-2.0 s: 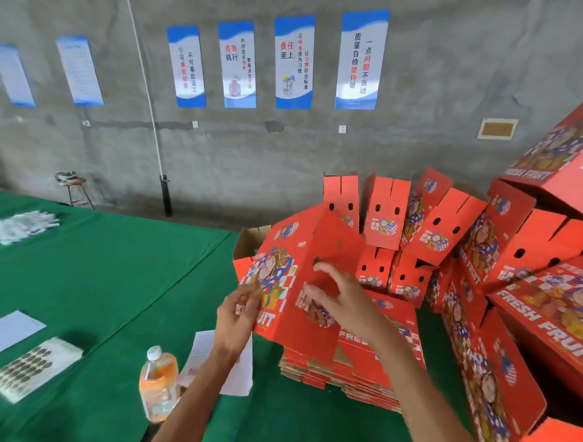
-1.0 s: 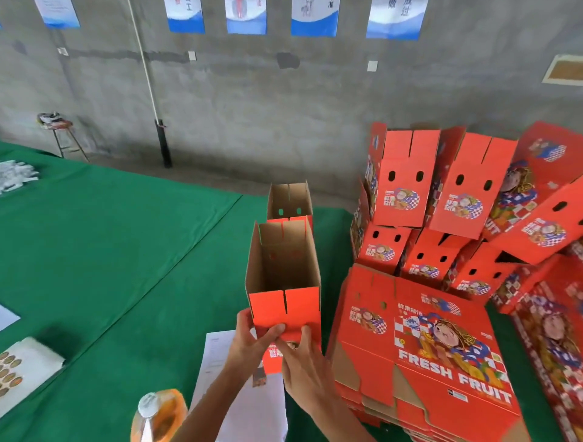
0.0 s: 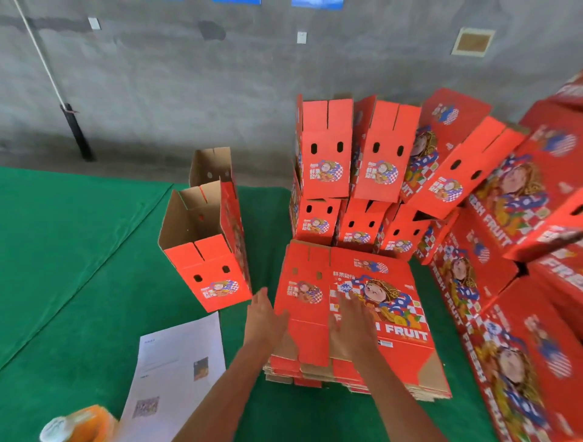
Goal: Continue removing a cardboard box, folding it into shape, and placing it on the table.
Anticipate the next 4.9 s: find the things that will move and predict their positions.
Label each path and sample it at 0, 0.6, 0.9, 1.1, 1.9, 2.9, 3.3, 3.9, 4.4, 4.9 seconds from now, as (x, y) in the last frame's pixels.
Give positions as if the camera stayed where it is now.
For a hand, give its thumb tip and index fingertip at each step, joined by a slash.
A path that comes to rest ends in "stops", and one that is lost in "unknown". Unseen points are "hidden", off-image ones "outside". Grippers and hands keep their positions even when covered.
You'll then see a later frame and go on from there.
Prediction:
red fruit cardboard box: (355, 310) (356, 317) (372, 306) (390, 312) (398, 321) (399, 406) (397, 402) (402, 414) (413, 436) (403, 423)
left hand: (284, 311)/(268, 292) (297, 353)/(290, 337) (319, 358)/(295, 343) (384, 432)/(349, 381) (291, 305)/(281, 312) (334, 402)/(346, 370) (381, 384)/(347, 333) (375, 387)/(379, 327) (384, 370)/(378, 366) (398, 385)/(359, 326)
right hand: (332, 312)/(339, 289) (432, 372)/(446, 362) (504, 355)/(512, 335) (517, 341)/(535, 321) outside (548, 355)/(534, 325) (548, 354)/(564, 320) (481, 403)/(477, 351) (522, 371)/(469, 361) (445, 393)/(454, 353)

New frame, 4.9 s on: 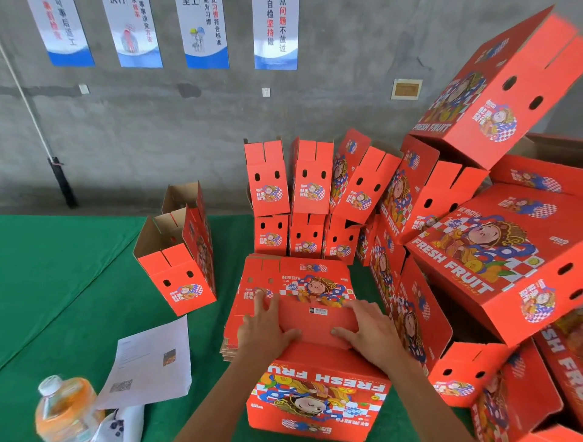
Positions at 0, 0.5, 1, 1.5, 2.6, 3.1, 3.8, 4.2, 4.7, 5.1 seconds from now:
red fruit cardboard box: (317, 365) (314, 361) (312, 358) (265, 268) (174, 291) (167, 275) (166, 281) stops
red fruit cardboard box: (293, 283) (293, 283) (293, 283) (293, 283) (293, 283) (293, 283) (293, 283) (283, 265) (279, 253) (306, 241)
left hand: (300, 325)/(278, 292) (291, 303)/(273, 295) (277, 295)/(259, 298) (203, 248)/(212, 267) (162, 304)/(155, 300) (157, 284)/(152, 289) (248, 307)/(241, 278) (275, 346)/(250, 308) (246, 301)/(235, 293) (295, 257)/(284, 237)
right hand: (330, 326)/(341, 302) (379, 331)/(377, 366) (375, 326)/(373, 370) (297, 255)/(301, 226) (166, 352)/(158, 321) (166, 330)/(161, 304) (267, 309)/(270, 290) (303, 358)/(319, 322) (308, 329)/(316, 326) (301, 257)/(312, 279)

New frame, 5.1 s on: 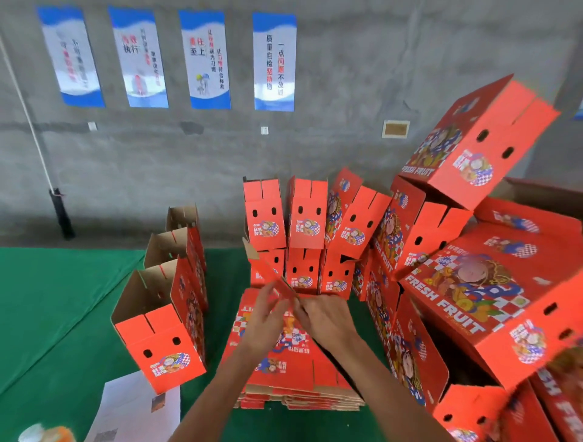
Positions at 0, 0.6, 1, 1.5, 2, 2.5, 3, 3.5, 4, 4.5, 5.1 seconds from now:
red fruit cardboard box: (296, 305) (275, 368) (293, 380) (314, 379) (310, 432) outside outside (309, 438) outside outside outside
left hand: (290, 297)/(280, 277) (261, 332)/(298, 303) (260, 345)/(291, 317) (265, 338)/(257, 328) (261, 386)/(259, 369) outside/(278, 378) (266, 401)/(247, 358) (273, 391)/(241, 358) (270, 400)/(247, 347) (277, 368)/(272, 386) (305, 397)/(277, 344)
right hand: (296, 297)/(307, 319) (340, 286)/(340, 281) (378, 307)/(382, 323) (415, 324)/(405, 348) (420, 355)/(383, 352) (360, 380)/(358, 362) (397, 385)/(382, 381) (385, 378)/(388, 357) (361, 405)/(357, 384) (354, 403)/(357, 374) (333, 407)/(348, 375)

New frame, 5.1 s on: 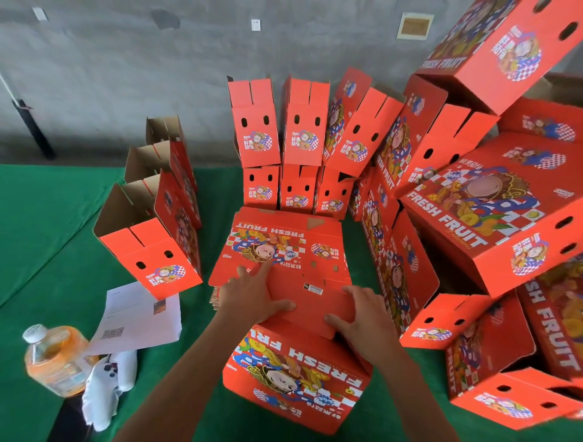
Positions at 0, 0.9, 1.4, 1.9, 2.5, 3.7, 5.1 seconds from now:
red fruit cardboard box: (299, 351) (301, 354) (287, 288) (250, 202) outside (85, 210) (85, 210)
red fruit cardboard box: (281, 246) (281, 246) (281, 246) (281, 246) (281, 246) (281, 246) (274, 235)
left hand: (297, 303)/(270, 257) (287, 274)/(261, 262) (243, 212)/(213, 213) (208, 217)/(200, 199) outside (86, 239)/(75, 244) (242, 267)/(221, 255)
right hand: (324, 311)/(340, 284) (367, 338)/(354, 375) (372, 267)/(353, 290) (250, 237)/(250, 204) outside (87, 252)/(88, 225) (320, 285)/(337, 275)

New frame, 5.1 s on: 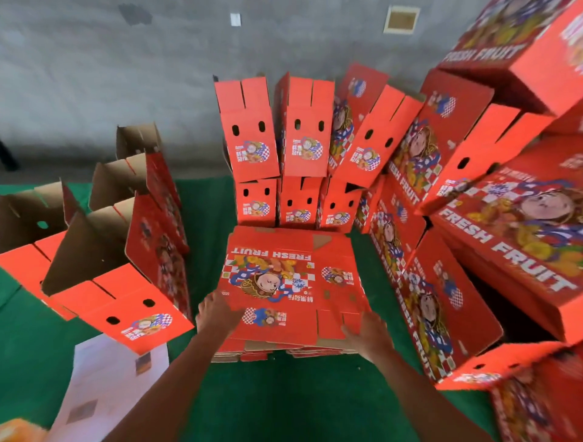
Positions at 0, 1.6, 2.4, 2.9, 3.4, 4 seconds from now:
red fruit cardboard box: (291, 284) hidden (327, 359) (323, 362) (322, 380) (328, 381)

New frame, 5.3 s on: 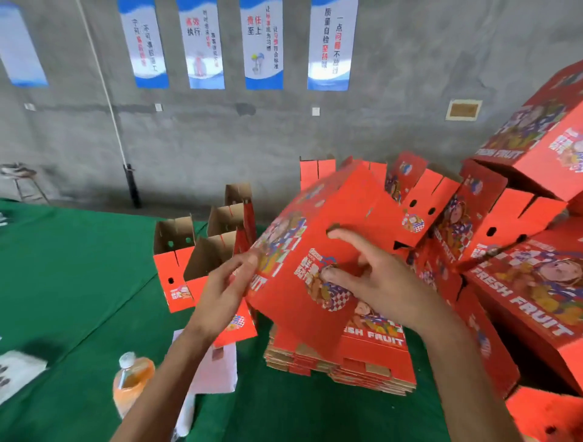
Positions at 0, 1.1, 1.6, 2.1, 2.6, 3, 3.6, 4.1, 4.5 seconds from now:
red fruit cardboard box: (323, 255) (138, 293) (152, 275) (153, 283) stops
red fruit cardboard box: (360, 337) (360, 337) (360, 337) (360, 337) (360, 337) (360, 337) (343, 325) (354, 272) (359, 327)
left hand: (254, 258)/(269, 258) (122, 315)/(94, 286) (146, 297)/(126, 280) (150, 265)/(135, 264) (300, 300)/(299, 281) (314, 338)/(294, 314) (293, 310)/(285, 298) (364, 277)/(341, 251) (328, 310)/(348, 287)
right hand: (327, 269)/(331, 230) (134, 323)/(115, 308) (158, 311)/(155, 294) (162, 269)/(158, 255) (334, 306)/(337, 293) (377, 366)/(397, 352) (376, 367)/(408, 354) (369, 309)/(380, 316) (391, 314)/(388, 299)

